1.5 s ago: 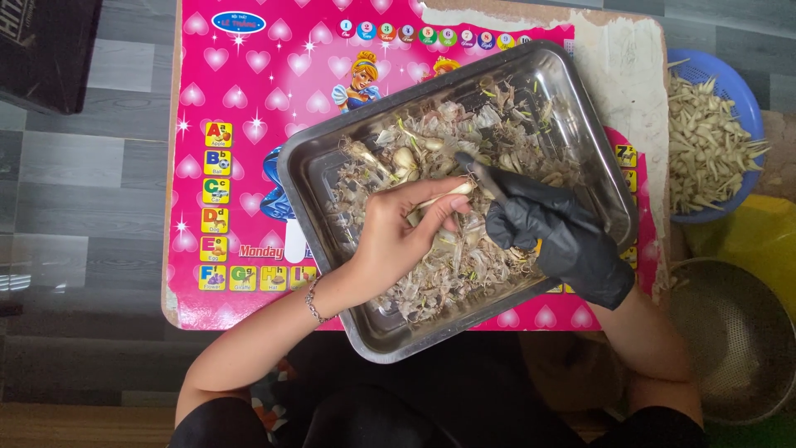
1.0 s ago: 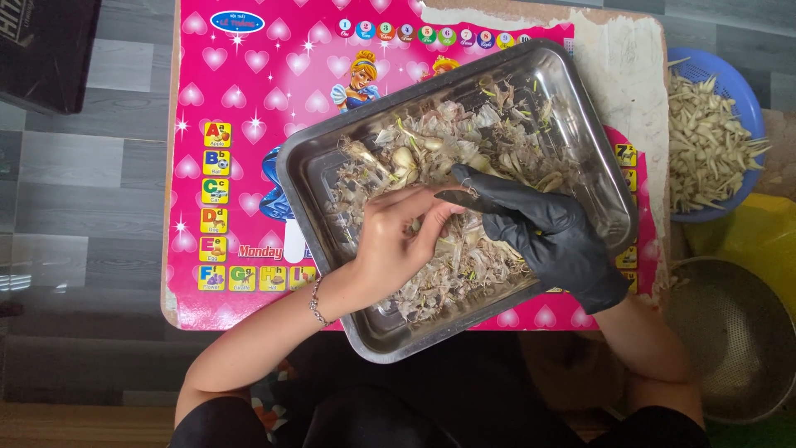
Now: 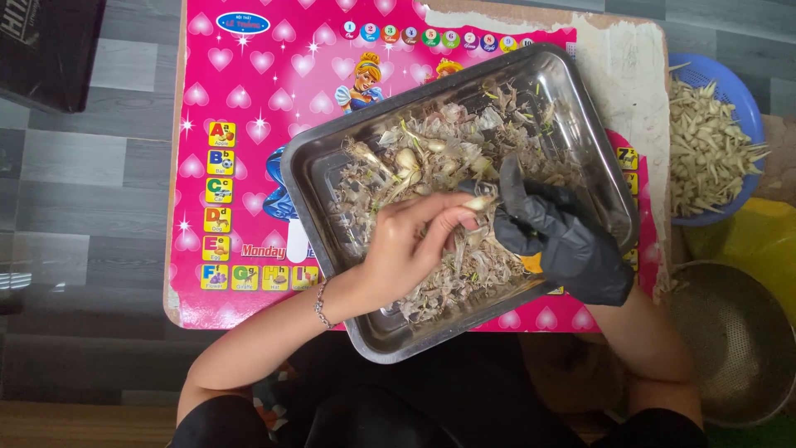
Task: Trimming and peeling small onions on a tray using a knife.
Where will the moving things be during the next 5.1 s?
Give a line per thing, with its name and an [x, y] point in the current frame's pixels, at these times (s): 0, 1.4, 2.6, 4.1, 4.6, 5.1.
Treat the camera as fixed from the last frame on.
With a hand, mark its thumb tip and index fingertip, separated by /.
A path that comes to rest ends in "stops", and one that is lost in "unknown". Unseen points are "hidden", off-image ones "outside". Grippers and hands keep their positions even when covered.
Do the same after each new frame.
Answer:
knife with orange handle: [512, 193] [515, 173] [492, 174] [488, 169] [463, 190] [480, 197]
small onion with slender stem: [476, 203] [468, 192] [479, 194] [481, 189] [465, 199] [484, 182]
left hand: [467, 208]/[480, 198] [461, 200]/[478, 183] [463, 203]/[486, 181] [467, 212]/[486, 181] [464, 209]/[476, 190] [467, 214]/[474, 216]
right hand: [522, 206]/[502, 193] [526, 204]/[510, 145] [506, 200]/[495, 159] [513, 190]/[505, 154] [497, 201]/[477, 163] [500, 211]/[507, 150]

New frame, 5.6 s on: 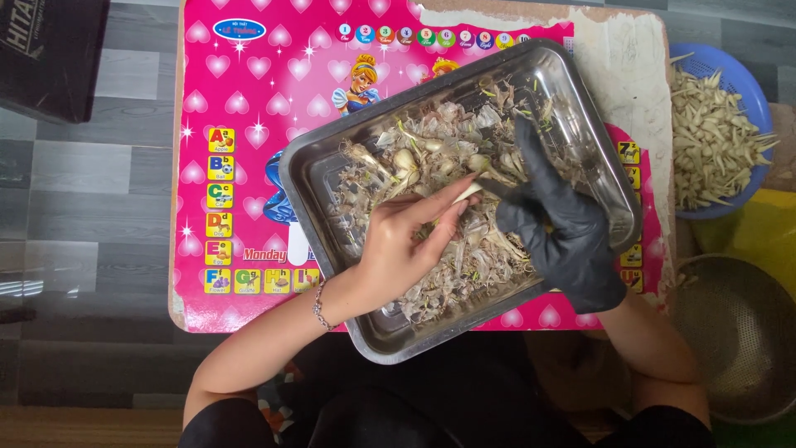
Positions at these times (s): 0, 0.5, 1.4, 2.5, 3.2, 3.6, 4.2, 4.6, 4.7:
knife with orange handle: [498, 188] [511, 185] [500, 179] [508, 231] [484, 202] [483, 203] [498, 193] stops
small onion with slender stem: [469, 192] [475, 182] [485, 193] [492, 226] [485, 181] [484, 183] [467, 207] stops
left hand: [458, 215]/[468, 175] [461, 203]/[479, 174] [462, 211]/[495, 195] [489, 235]/[504, 210] [474, 215]/[481, 188] [477, 221]/[484, 189] [484, 226]/[471, 199] [475, 223]/[468, 202] [476, 223]/[469, 201]
right hand: [511, 211]/[532, 139] [516, 189]/[515, 145] [520, 201]/[516, 154] [521, 229]/[515, 219] [504, 204]/[513, 139] [492, 204]/[499, 153] [507, 199]/[527, 144] [503, 209]/[521, 144] [505, 209]/[511, 152]

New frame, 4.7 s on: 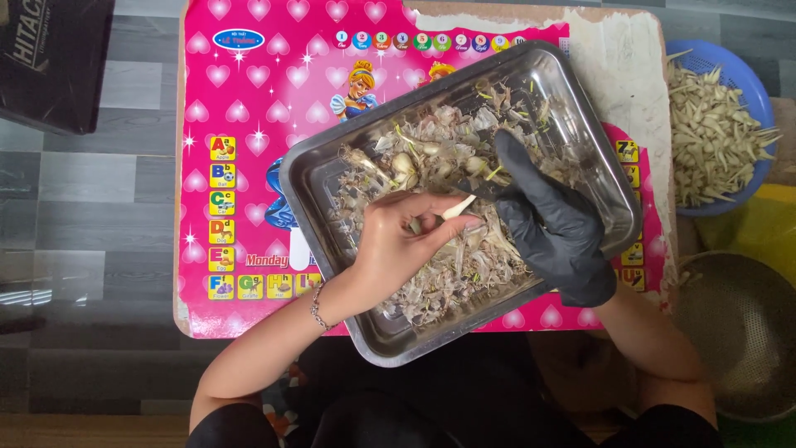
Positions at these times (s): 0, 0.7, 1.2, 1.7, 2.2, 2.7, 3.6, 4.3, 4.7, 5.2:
knife with orange handle: [490, 192] [467, 204] [489, 186] [500, 181] [468, 179] [470, 176] hidden [498, 222] [633, 174] [743, 135]
left hand: [471, 223]/[464, 201] [469, 220]/[439, 226] [469, 219]/[463, 207] [463, 210]/[463, 200] [464, 212]/[460, 203] [466, 212]/[462, 206] [467, 201]/[463, 192] [463, 216]/[468, 205] [419, 200]/[431, 157] [420, 202]/[423, 167]
right hand: [501, 209]/[505, 152] [481, 213]/[493, 151] [502, 202]/[514, 134] [520, 192]/[503, 185] [513, 204]/[497, 178] [486, 195]/[494, 163] [518, 167]/[515, 121] [494, 225]/[483, 211] unknown

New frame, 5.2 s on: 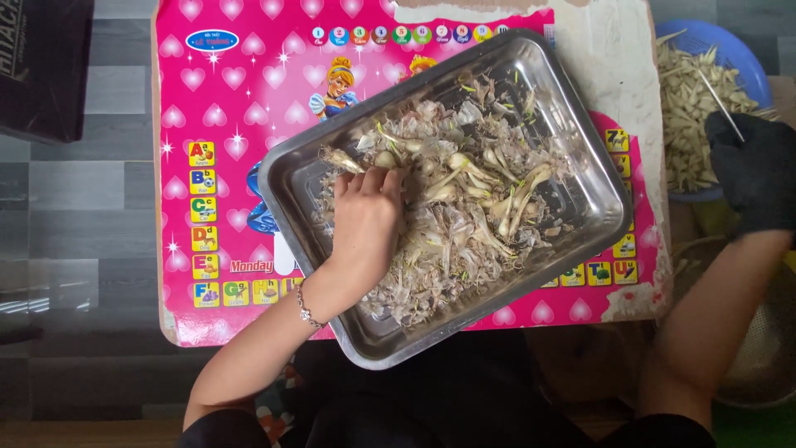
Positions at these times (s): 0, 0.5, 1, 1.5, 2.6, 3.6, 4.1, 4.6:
knife with orange handle: [729, 118] [433, 191] [483, 208] [467, 181] [434, 191] [445, 226] [445, 220] [433, 226]
small onion with green sprout: hidden [426, 209] [427, 210] [429, 200] [428, 207] [421, 193] [431, 195] [427, 198]
left hand: [396, 199]/[397, 164] [409, 194]/[403, 180] [446, 225]/[449, 179] [443, 209]/[441, 167] [432, 207]/[437, 223] [424, 199]/[435, 185] [428, 191]/[437, 194] [425, 195]/[435, 202]
right hand: [714, 129]/[715, 137] [450, 213]/[433, 189] [459, 223]/[450, 194] [511, 189]/[472, 137] [460, 204]/[443, 178] [479, 236]/[442, 184] [457, 231]/[442, 196] [450, 241]/[435, 205]

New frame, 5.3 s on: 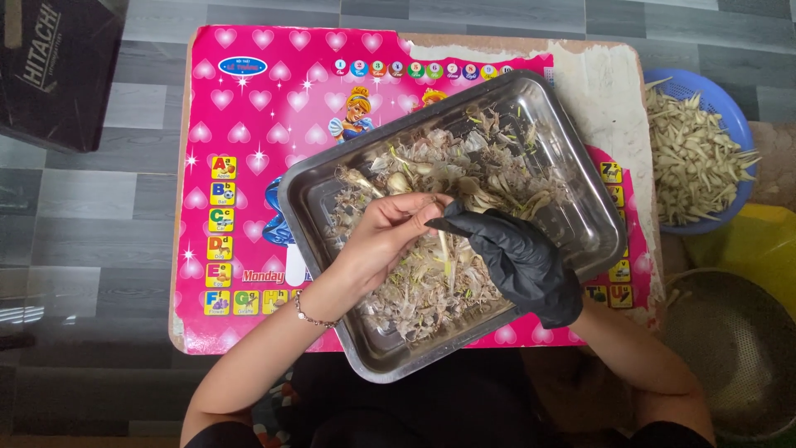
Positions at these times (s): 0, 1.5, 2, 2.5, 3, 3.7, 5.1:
knife with orange handle: [450, 227] [447, 226] [453, 225] [454, 211] [478, 189] [470, 212] [447, 228]
left hand: [440, 206]/[453, 204] [438, 207]/[448, 188] [439, 206]/[448, 185] [440, 209]/[449, 187] [447, 210]/[460, 189] [450, 228]/[460, 200] [453, 236]/[459, 236]
right hand: [478, 243]/[455, 215] [475, 238]/[454, 206] [456, 232]/[457, 202] [485, 225]/[466, 197] [494, 223]/[488, 186] [478, 231]/[464, 193] [467, 230]/[458, 210]

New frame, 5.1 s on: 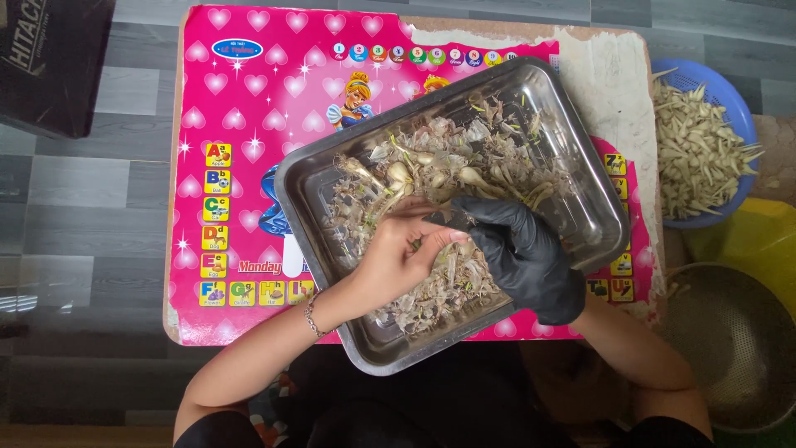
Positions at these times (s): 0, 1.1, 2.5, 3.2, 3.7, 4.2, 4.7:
knife with orange handle: [453, 221] [461, 218] [458, 207] [470, 218] [473, 218] [502, 186] [500, 198]
small onion with green sprout: [445, 212] hidden hidden hidden [457, 202] [448, 194] [442, 183]
left hand: [460, 230]/[465, 230] [469, 225]/[466, 229] [460, 215]/[452, 220] [470, 223]/[466, 213] [451, 208]/[472, 182] [446, 194]/[471, 177] [439, 189]/[449, 176]
right hand: [473, 224]/[464, 203] [494, 229]/[491, 214] [493, 229]/[481, 203] [496, 230]/[475, 199] [489, 232]/[477, 174] [516, 215]/[498, 167] [513, 203]/[513, 219]

